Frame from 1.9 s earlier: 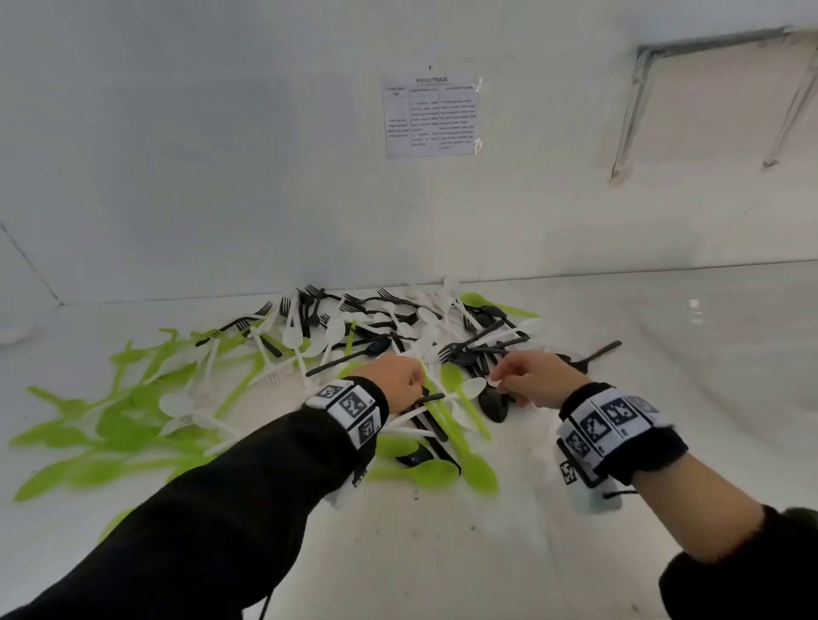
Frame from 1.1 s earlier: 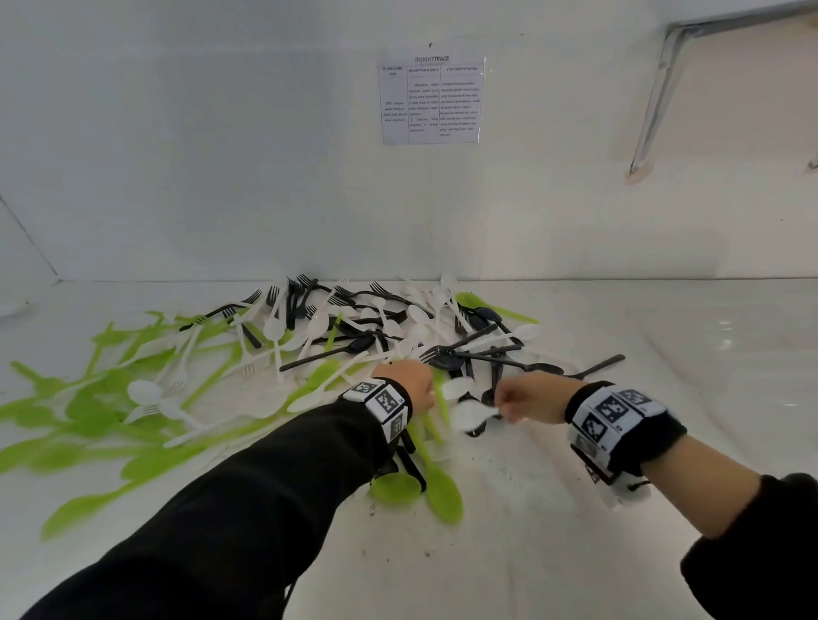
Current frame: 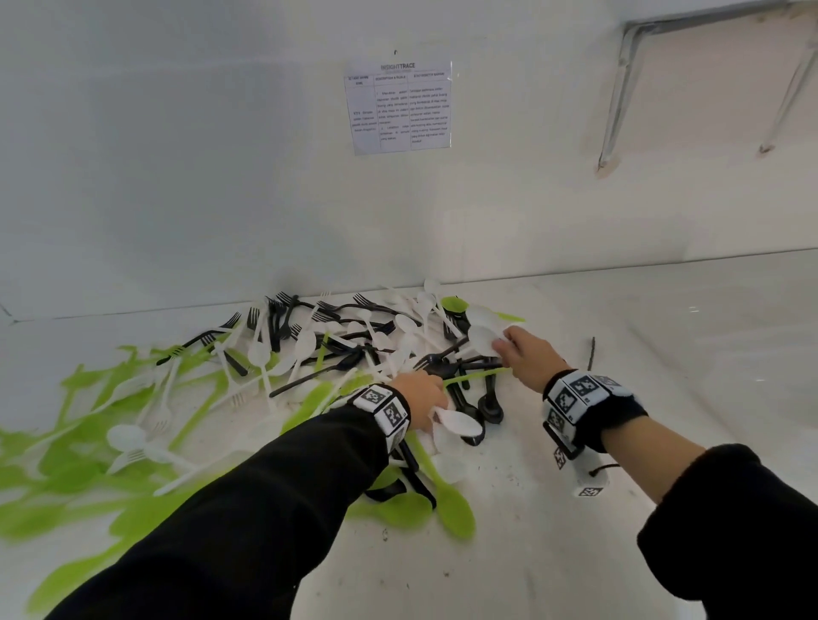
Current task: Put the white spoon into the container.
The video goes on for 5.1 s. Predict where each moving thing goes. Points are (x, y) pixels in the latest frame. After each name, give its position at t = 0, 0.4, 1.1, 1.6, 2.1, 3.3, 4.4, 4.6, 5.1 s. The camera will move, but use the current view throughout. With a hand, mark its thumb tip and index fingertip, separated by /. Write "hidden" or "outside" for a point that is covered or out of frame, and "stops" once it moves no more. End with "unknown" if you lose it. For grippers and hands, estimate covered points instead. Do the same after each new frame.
bunch of white plastic spoons: hidden (418, 312) (379, 323) (366, 318) (385, 333) (326, 363) (309, 346) (304, 347) (322, 340)
white plastic spoon: (486, 330) (480, 328) (400, 409) (428, 367) (429, 387) (467, 317) (344, 354) (340, 367) (360, 327)
green plastic spoon: (473, 375) (493, 382) stops
black plastic soup spoon: (592, 357) (571, 368) stops
left hand: (435, 426)/(440, 410) (424, 335)/(413, 330) (381, 332)/(369, 343) (362, 337)/(361, 334) (381, 352)/(375, 352) (334, 386)/(326, 390) (310, 362)/(297, 358) (289, 368)/(286, 371) (321, 362)/(326, 370)
right hand: (494, 340)/(501, 349) (468, 349)/(476, 353) (432, 413)/(416, 402) (437, 378)/(446, 367) (435, 425)/(451, 418) (455, 329)/(458, 326) (364, 374)/(357, 372) (363, 395)/(360, 386) (369, 352)/(365, 338)

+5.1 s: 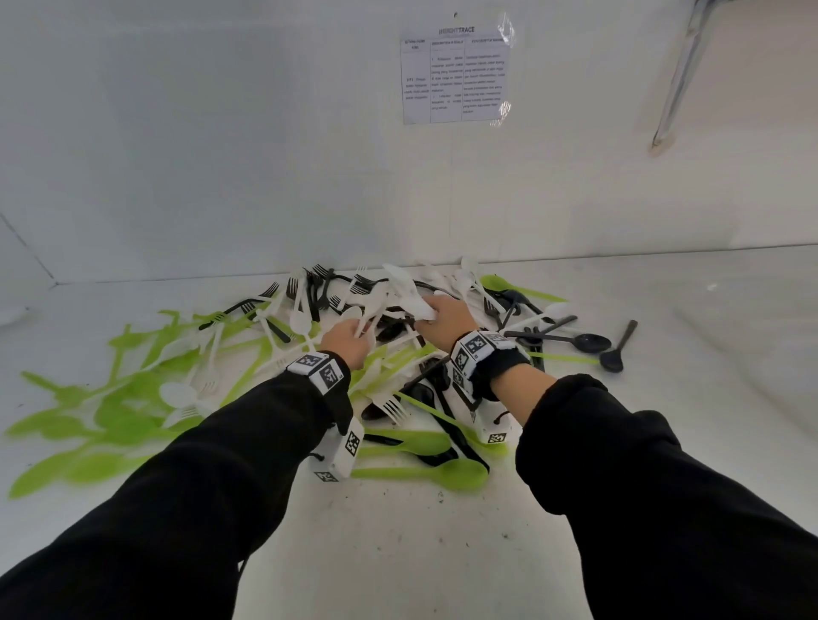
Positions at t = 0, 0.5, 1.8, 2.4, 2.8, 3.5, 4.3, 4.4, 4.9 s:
bunch of white plastic spoons: (372, 308) (396, 307) (423, 316) (419, 319) (426, 321) (432, 319) stops
white plastic spoon: (409, 297) (424, 319) (445, 307) (452, 312) (450, 311) (461, 305) (468, 286) (465, 287) (457, 290)
left hand: (371, 329)/(374, 338) (390, 333)/(402, 338) (424, 322)/(418, 323) (426, 328)/(421, 332) (433, 329)/(433, 330) (431, 325)/(440, 322) stops
right hand: (419, 322)/(413, 308) (436, 319)/(419, 298) (418, 336)/(430, 339) (434, 327)/(442, 334) (429, 336)/(438, 338) (430, 328)/(427, 319) (437, 320)/(435, 312) stops

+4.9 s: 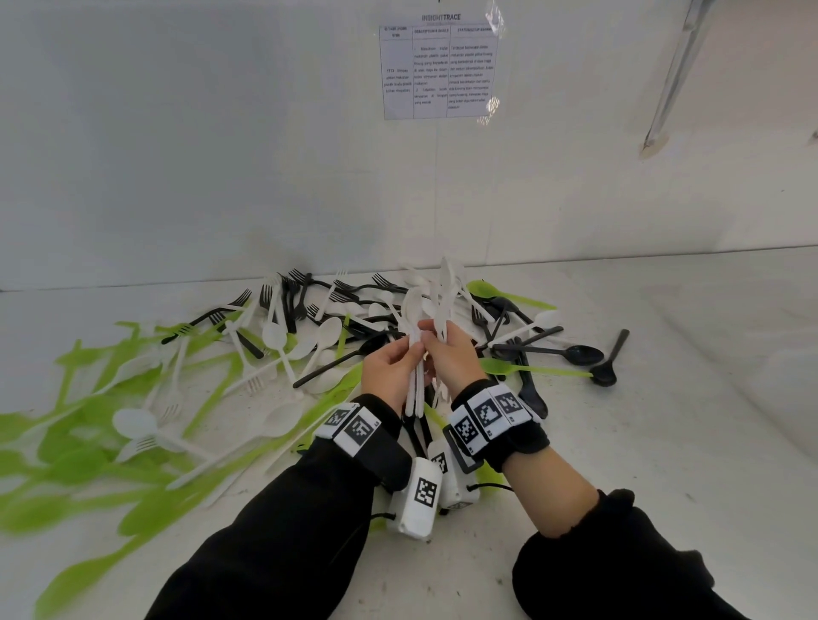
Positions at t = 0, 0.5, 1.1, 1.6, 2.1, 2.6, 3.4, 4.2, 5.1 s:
bunch of white plastic spoons: (414, 330) (408, 325) (410, 326) (409, 324) (416, 323) (417, 317) (426, 319) (445, 327) (446, 324)
white plastic spoon: (444, 303) (429, 312) (439, 310) (435, 312) (436, 304) hidden hidden hidden hidden
left hand: (419, 344)/(427, 337) (414, 336)/(417, 331) (415, 337)/(423, 332) (421, 336)/(429, 326) (421, 344)/(424, 332) (422, 339)/(421, 327) (423, 341)/(428, 330) (453, 332)/(456, 324) (458, 336)/(463, 334)
right hand: (423, 331)/(415, 323) (413, 329)/(402, 330) (426, 330)/(419, 324) (417, 331)/(409, 335) (424, 335)/(412, 330) (428, 329)/(413, 338) (429, 330)/(433, 324) (469, 323)/(452, 319) (526, 307)/(529, 285)

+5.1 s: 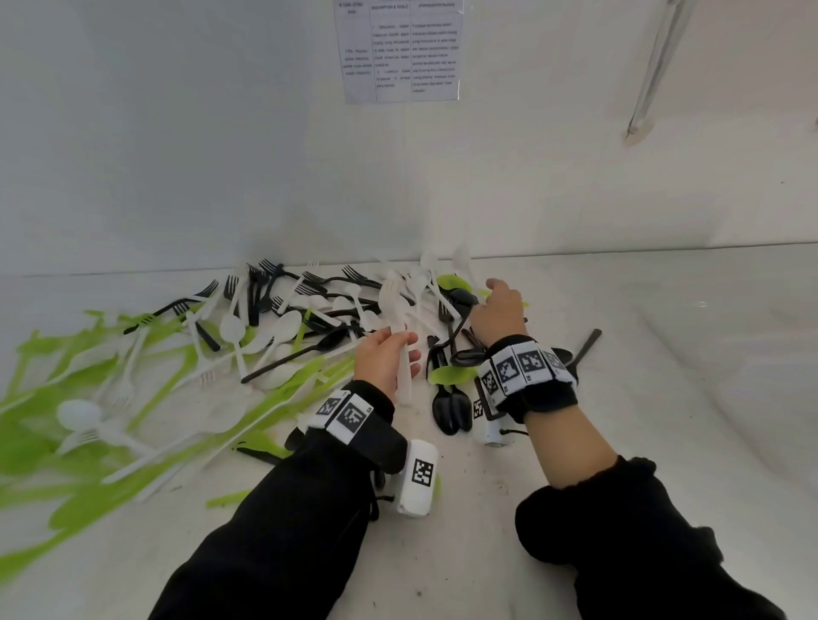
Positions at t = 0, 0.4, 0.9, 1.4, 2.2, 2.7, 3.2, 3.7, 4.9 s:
bunch of white plastic spoons: (396, 322) (390, 312) (371, 310) (347, 299) (350, 294) (352, 290) (359, 289) (348, 292) (363, 287)
left hand: (408, 335)/(412, 333) (396, 317)/(404, 313) (384, 320)/(382, 315) (359, 318)/(362, 310) (355, 321)/(370, 316) (346, 316)/(348, 313) (342, 318)/(342, 305) (334, 318)/(337, 307) (362, 304)/(365, 307)
right hand: (484, 305)/(492, 281) (413, 318)/(409, 303) (379, 326)/(382, 320) (355, 329)/(355, 316) (354, 314)/(350, 301) (361, 311)/(352, 299) (383, 315)/(376, 312) (398, 326)/(407, 321) (375, 305)/(374, 296)

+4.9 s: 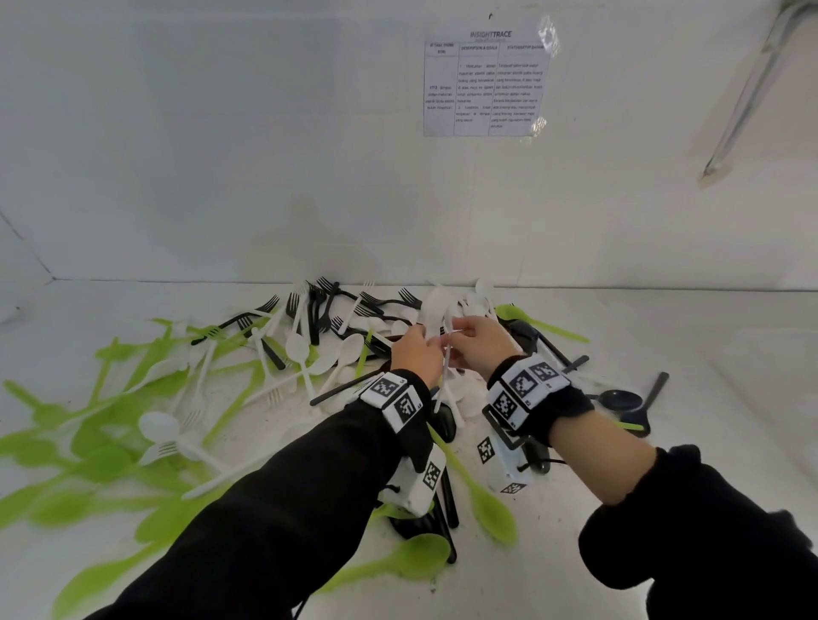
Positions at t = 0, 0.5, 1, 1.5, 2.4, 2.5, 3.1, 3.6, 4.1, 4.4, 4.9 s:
bunch of white plastic spoons: (435, 318) (436, 324) (423, 316) (425, 323) (430, 333) (433, 334) (425, 333) (418, 333) (442, 332) (442, 325) (439, 321)
left hand: (434, 336)/(434, 338) (443, 353)/(440, 348) (430, 335)/(435, 340) (430, 340)/(425, 334) (436, 342)/(437, 338) (437, 348)/(436, 341) (435, 356)/(436, 350) (429, 352)/(429, 345) (449, 352)/(452, 340) (451, 342)/(452, 334) (447, 339)/(449, 332)
right hand: (445, 337)/(443, 327) (450, 346)/(439, 341) (452, 370)/(458, 362) (452, 358)/(462, 358) (443, 333)/(439, 337) (444, 340)/(442, 339) (458, 406)/(451, 387) (471, 340)/(472, 344) (483, 323)/(484, 310) (501, 333)/(504, 335) (488, 327)/(498, 323)

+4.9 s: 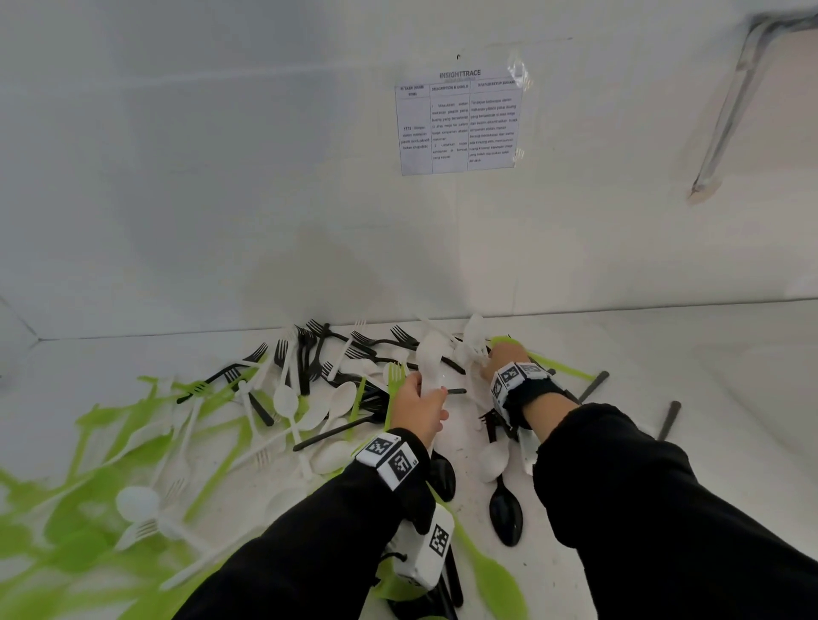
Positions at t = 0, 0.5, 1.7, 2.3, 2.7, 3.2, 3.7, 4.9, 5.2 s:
bunch of white plastic spoons: (431, 366) (436, 367) (428, 365) (420, 367) (408, 372) (399, 374) (418, 378) (419, 401) (425, 399)
handful of white plastic cutlery: (474, 343) (473, 335) (486, 324) (485, 326) (444, 374) (440, 338) (454, 374) (459, 392) (463, 396)
left hand: (440, 385)/(442, 377) (445, 385)/(444, 376) (436, 385)/(429, 370) (430, 386)/(426, 371) (419, 392)/(416, 378) (412, 393)/(408, 382) (438, 388)/(438, 386) (433, 403)/(433, 398) (441, 406)/(442, 394)
right hand: (484, 364)/(495, 358) (478, 351)/(481, 356) (483, 338)/(497, 344) (492, 341)/(497, 358) (451, 389)/(463, 370) (455, 358)/(465, 357) (430, 384)/(433, 391) (449, 412)/(447, 412) (445, 419)/(443, 416)

